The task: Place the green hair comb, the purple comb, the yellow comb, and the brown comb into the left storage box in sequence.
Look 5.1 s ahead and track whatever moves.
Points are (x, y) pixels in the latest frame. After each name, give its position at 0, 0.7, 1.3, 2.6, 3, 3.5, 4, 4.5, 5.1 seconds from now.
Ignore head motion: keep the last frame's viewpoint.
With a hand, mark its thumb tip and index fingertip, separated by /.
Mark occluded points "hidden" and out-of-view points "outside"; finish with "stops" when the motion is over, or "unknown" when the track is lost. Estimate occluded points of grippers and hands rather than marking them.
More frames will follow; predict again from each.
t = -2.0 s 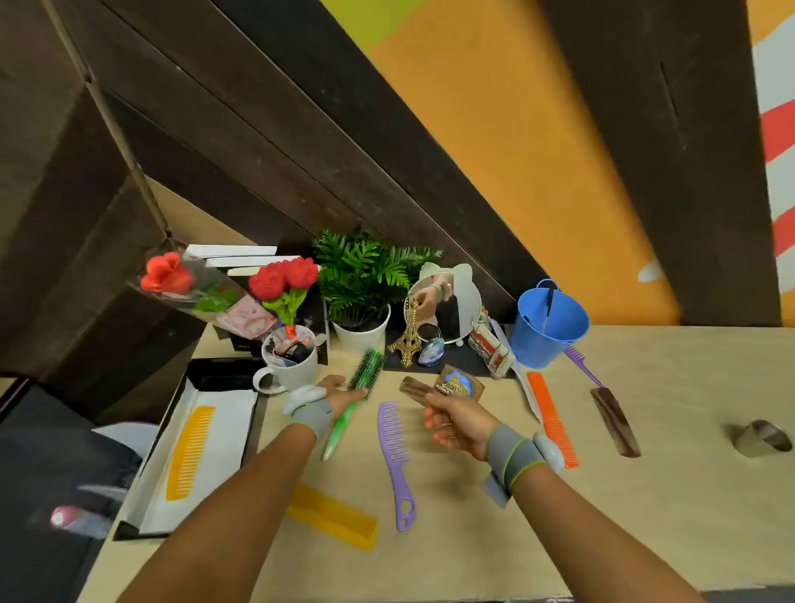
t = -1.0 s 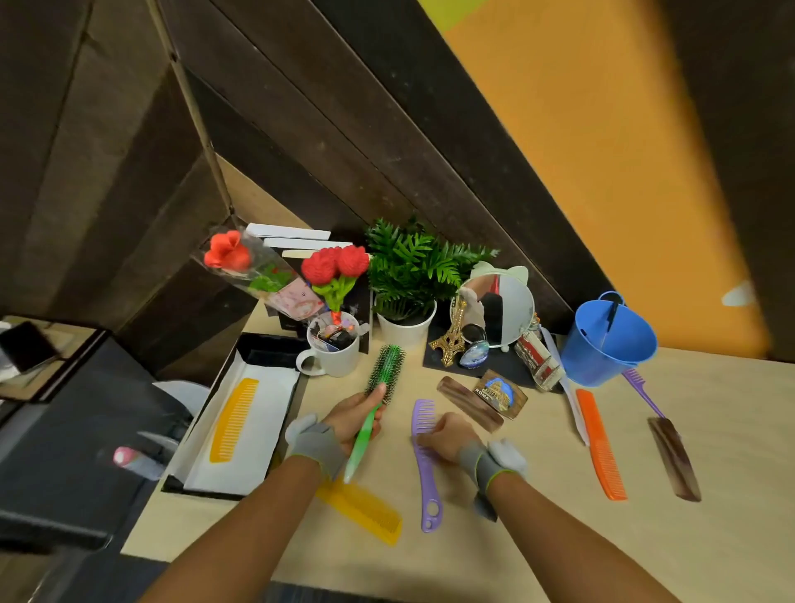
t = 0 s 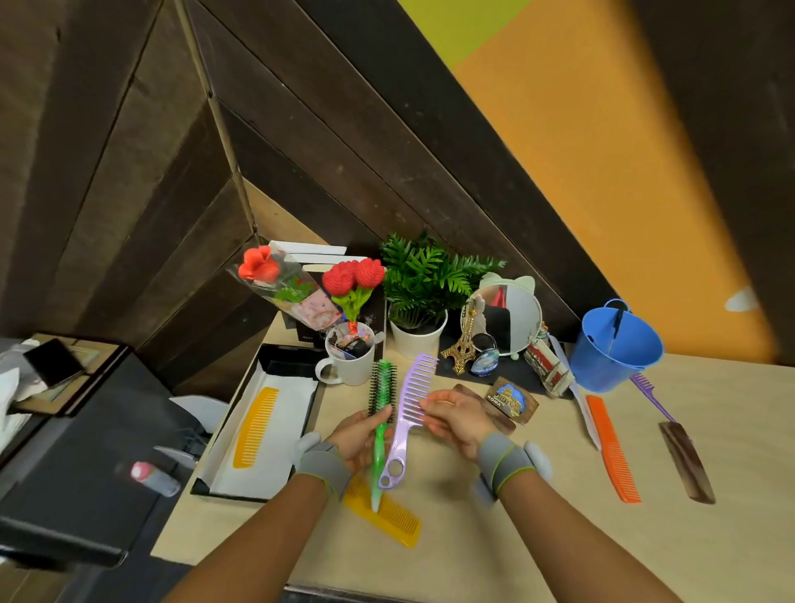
green round hairbrush: (380, 430) (333, 426) (309, 446) hidden hidden hidden hidden hidden hidden
purple wide-tooth comb: (407, 419) (344, 430) (308, 442) (412, 408) (422, 403) (421, 411) (402, 426) (396, 438) (429, 456)
large yellow comb: (383, 512) (383, 512) (372, 496) (417, 414) (426, 412) (426, 421) (407, 434) (400, 443) (432, 466)
brown comb: (484, 409) (484, 409) (484, 409) (479, 406) (481, 404) (470, 428) (465, 438) (450, 415) (438, 454)
left hand: (392, 411)/(393, 418) (347, 406)/(357, 416) (320, 414)/(331, 427) (427, 381)/(425, 387) (426, 373)/(430, 380) (427, 382)/(431, 393) (406, 392)/(412, 406) (409, 390)/(412, 413) (463, 430)/(455, 445)
right hand: (420, 407)/(428, 401) (380, 471)/(389, 465) (369, 504)/(380, 487) (480, 406)/(491, 409) (482, 418)/(486, 403) (479, 430)/(475, 415) (462, 446)/(470, 433) (450, 416)/(455, 415) (464, 446)/(464, 453)

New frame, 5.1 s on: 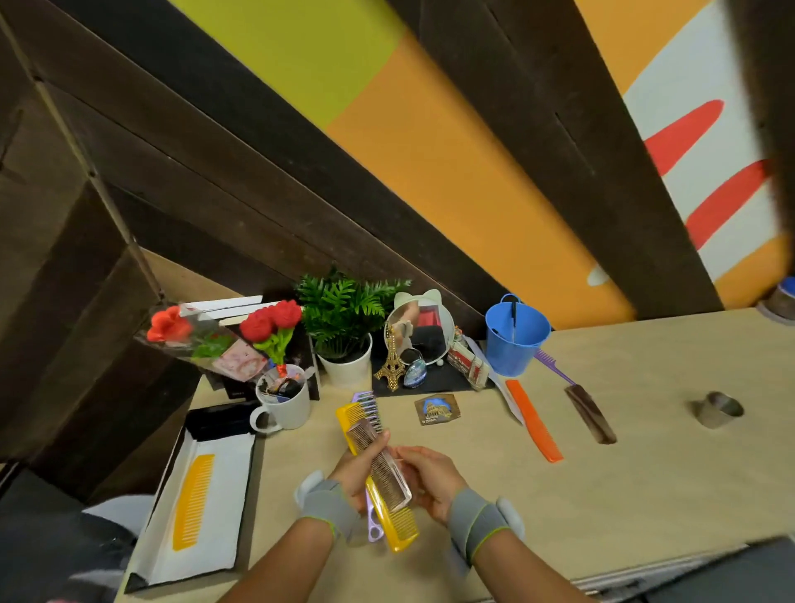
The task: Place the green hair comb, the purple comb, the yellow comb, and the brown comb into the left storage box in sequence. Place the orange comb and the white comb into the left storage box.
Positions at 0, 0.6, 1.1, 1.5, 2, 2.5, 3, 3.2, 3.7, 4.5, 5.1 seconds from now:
purple wide-tooth comb: (370, 468) (467, 428) (483, 414) (473, 419) (478, 424) (452, 371) (429, 371) (426, 371) (429, 367) (366, 351) (196, 394)
large yellow comb: (378, 479) (474, 438) (491, 421) (482, 428) (490, 431) (479, 435) (460, 440) (453, 442) (459, 437) (403, 418) (191, 489)
brown comb: (380, 465) (480, 426) (496, 411) (487, 414) (491, 416) (483, 426) (465, 430) (458, 430) (463, 426) (409, 408) (199, 481)
orange comb: (534, 420) (532, 419) (523, 424) (531, 420) (515, 417) (487, 425) (466, 430) (459, 430) (465, 425) (411, 400) (227, 474)
white handled comb: (497, 380) (497, 380) (497, 380) (497, 380) (497, 380) (497, 380) (495, 375) (488, 368) (494, 368) (438, 351) (330, 399)
left hand: (399, 436)/(396, 453) (487, 400)/(488, 415) (495, 391)/(499, 398) (479, 394)/(486, 405) (492, 388)/(489, 414) (496, 402)/(486, 408) (475, 403)/(462, 407) (468, 405)/(456, 408) (474, 398)/(460, 402) (411, 383)/(410, 386) (240, 444)/(222, 437)
right hand: (402, 451)/(402, 455) (529, 410)/(532, 412) (521, 435)/(538, 417) (541, 422)/(549, 419) (532, 425)/(530, 421) (509, 424)/(498, 426) (510, 394)/(524, 404) (496, 398)/(511, 395) (528, 397)/(523, 395) (469, 389)/(462, 385) (349, 454)/(346, 440)

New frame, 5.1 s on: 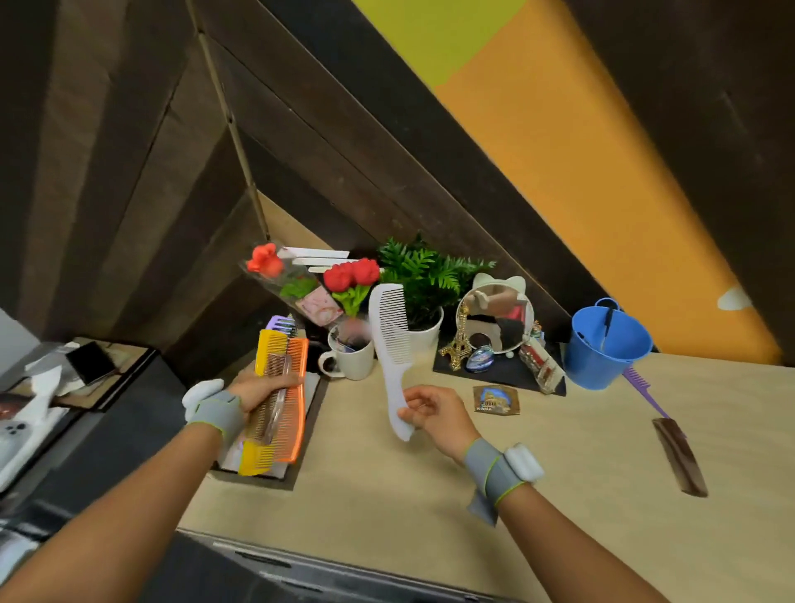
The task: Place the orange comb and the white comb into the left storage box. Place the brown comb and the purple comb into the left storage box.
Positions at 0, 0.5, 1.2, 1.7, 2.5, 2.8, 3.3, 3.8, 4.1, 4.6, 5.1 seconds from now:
purple wide-tooth comb: (280, 326) (288, 351) hidden hidden hidden hidden hidden hidden hidden hidden hidden
large yellow comb: (262, 403) (257, 411) (259, 440) stops
brown comb: (268, 398) (261, 408) (266, 451) stops
orange comb: (292, 400) (280, 416) (290, 446) stops
white handled comb: (391, 361) (364, 374) (334, 376) (300, 379) (288, 419) stops
brown comb: (681, 456) (681, 456) (681, 456) (681, 456) (681, 456) (681, 456) (681, 456) (679, 454) (675, 454) (600, 428) (590, 435)
left hand: (306, 378)/(294, 368) (289, 401)/(272, 377) (317, 362)/(323, 362) (303, 359)/(305, 355) (349, 400)/(345, 392) (431, 406)/(428, 398) (540, 408)/(539, 406) (593, 417)/(597, 423) (606, 415)/(608, 421) (621, 410)/(609, 411) (605, 419)/(603, 418)
right hand: (397, 415)/(397, 402) (378, 428)/(376, 415) (347, 428)/(347, 417) (354, 436)/(354, 426) (394, 440)/(394, 433) (463, 429)/(460, 427) (626, 452)/(628, 456) (672, 447)/(702, 456) (666, 451)/(684, 461) (630, 428)/(637, 428) (664, 416)/(673, 417)

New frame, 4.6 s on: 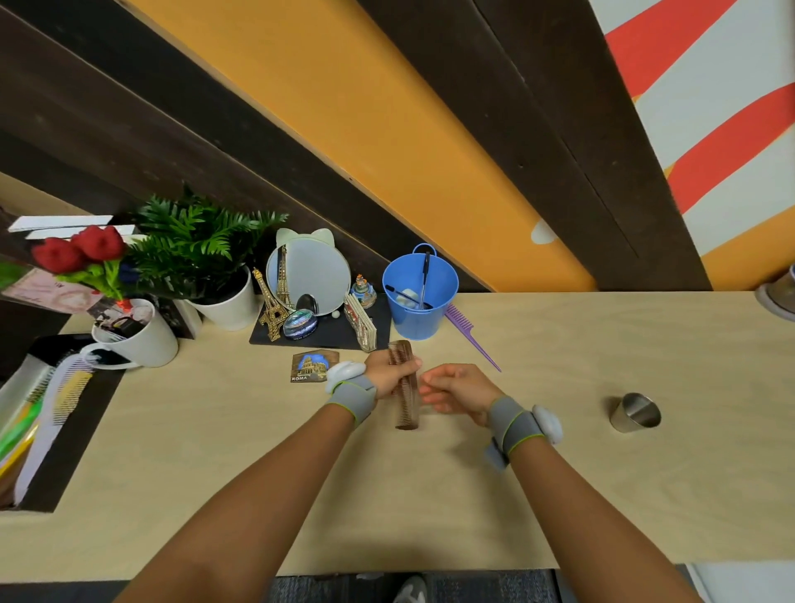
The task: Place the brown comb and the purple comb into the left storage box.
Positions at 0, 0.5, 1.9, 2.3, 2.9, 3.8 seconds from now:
brown comb: (404, 384) (393, 393) (315, 378) (231, 388) (37, 388) (11, 418)
purple tail comb: (471, 337) (468, 335) (333, 388) (255, 404) (72, 407) (45, 425)
left hand: (419, 364)/(415, 364) (409, 374)/(404, 374) (319, 348)/(320, 350) (245, 361)/(240, 357) (44, 377)/(29, 379) (35, 384)/(32, 367)
right hand: (423, 382)/(425, 382) (477, 359)/(490, 358) (355, 433)/(359, 436) (243, 405)/(242, 404) (59, 425)/(62, 421) (113, 414)/(104, 414)

